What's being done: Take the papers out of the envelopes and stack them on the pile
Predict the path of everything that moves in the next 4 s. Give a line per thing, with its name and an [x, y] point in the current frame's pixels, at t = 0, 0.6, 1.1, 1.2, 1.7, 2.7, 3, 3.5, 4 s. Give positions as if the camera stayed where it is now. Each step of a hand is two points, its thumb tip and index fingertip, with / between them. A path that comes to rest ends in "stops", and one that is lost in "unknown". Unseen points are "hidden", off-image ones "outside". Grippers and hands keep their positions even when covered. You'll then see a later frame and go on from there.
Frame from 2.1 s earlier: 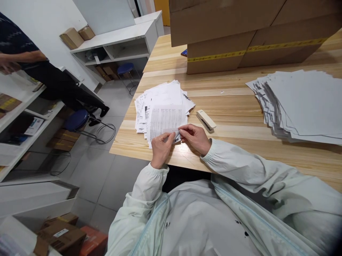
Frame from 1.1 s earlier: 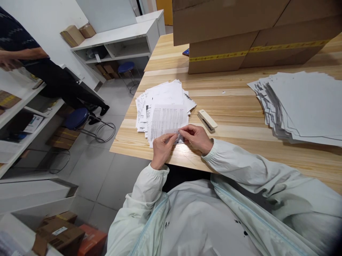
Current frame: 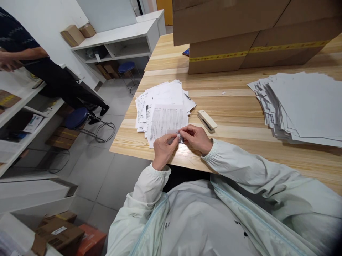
printed sheet with text columns: [167, 122] [160, 119] [170, 136] [174, 141] [180, 145] [234, 133] [262, 127] [197, 166] [217, 143]
white sheet with handwritten notes: hidden hidden hidden hidden [159, 147] [188, 160] [189, 164] [182, 140] hidden
left hand: [178, 137]/[179, 136] [151, 128]/[151, 129] [183, 158]/[189, 155] [189, 162]/[194, 159] [197, 172]/[209, 169] [175, 174]/[177, 175] [179, 172]/[181, 166] [180, 171]/[182, 164] [185, 155]/[181, 148]
right hand: [179, 132]/[179, 134] [177, 144]/[175, 143] [198, 128]/[192, 121] [203, 137]/[198, 129] [190, 148]/[189, 140] unknown

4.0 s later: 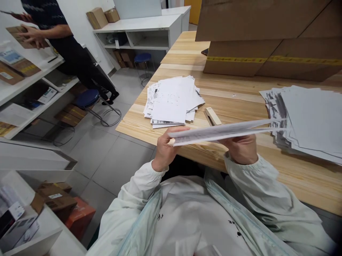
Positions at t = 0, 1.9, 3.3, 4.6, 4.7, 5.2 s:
printed sheet with text columns: [219, 133] [245, 158] [240, 169] [313, 102] stops
left hand: [187, 139]/[184, 133] [221, 150]/[225, 140] [218, 151]/[226, 143] [175, 122]/[174, 113] [174, 122]/[174, 112] [169, 114]/[171, 112]
right hand: [213, 137]/[215, 133] [260, 141]/[257, 130] [209, 103]/[205, 99] [284, 126]/[287, 108] [241, 130]/[237, 120] [189, 116]/[187, 115]

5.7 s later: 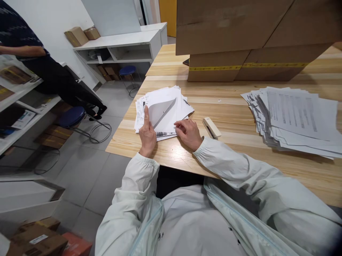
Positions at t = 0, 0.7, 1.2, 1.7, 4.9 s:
left hand: [148, 124]/[145, 109] [164, 131]/[161, 121] [160, 127]/[162, 123] [162, 130]/[164, 125] unknown
right hand: [176, 129]/[174, 126] [174, 134]/[173, 125] [175, 132]/[173, 125] [176, 131]/[173, 126] [173, 124]/[171, 115]

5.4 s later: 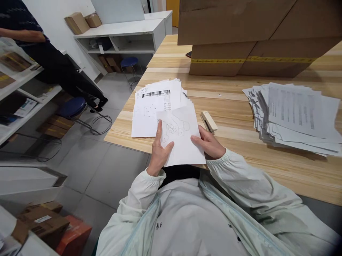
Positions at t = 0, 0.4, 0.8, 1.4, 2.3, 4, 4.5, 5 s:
white sheet with pencil drawing: [181, 135] [176, 133] [176, 133] [180, 132] [203, 144] [219, 138] [236, 157] [242, 157]
left hand: [177, 141]/[162, 120] [182, 138]/[176, 133] [183, 138]/[177, 133] [178, 134]/[172, 138] [163, 128]/[171, 127] unknown
right hand: [189, 137]/[185, 124] [176, 152]/[179, 126] [176, 153]/[181, 125] [184, 154]/[192, 126] [208, 142]/[202, 142] [230, 136]/[229, 133] [248, 148]/[242, 143] [275, 133]/[279, 121]

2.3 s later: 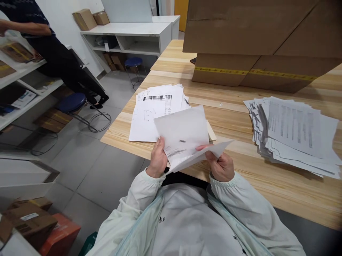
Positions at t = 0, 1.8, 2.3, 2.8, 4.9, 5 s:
white sheet with pencil drawing: [200, 155] [217, 149] [233, 171] [239, 172] [298, 132] [298, 132]
right hand: [206, 153]/[200, 152] [229, 150]/[228, 146] [246, 162]/[240, 156] [275, 152]/[279, 139] unknown

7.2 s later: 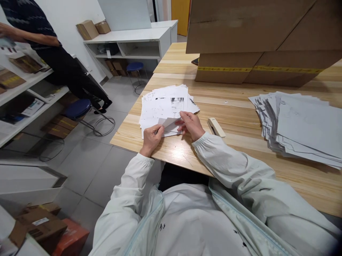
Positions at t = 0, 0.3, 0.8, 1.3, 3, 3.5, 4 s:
printed form with black smudged edges: [172, 112] [175, 107] [189, 144] [185, 149] [304, 164] [194, 157] [222, 139]
left hand: [163, 127]/[165, 133] [157, 124]/[163, 123] [156, 133]/[155, 122] [170, 149]/[159, 138] [158, 147]/[160, 144] [172, 152]/[179, 149] [186, 145]/[188, 138]
right hand: [178, 113]/[179, 115] [187, 113]/[187, 115] [205, 148]/[203, 147] [200, 148]/[203, 132] [268, 140]/[259, 156] [204, 154]/[211, 164] [216, 146]/[217, 141]

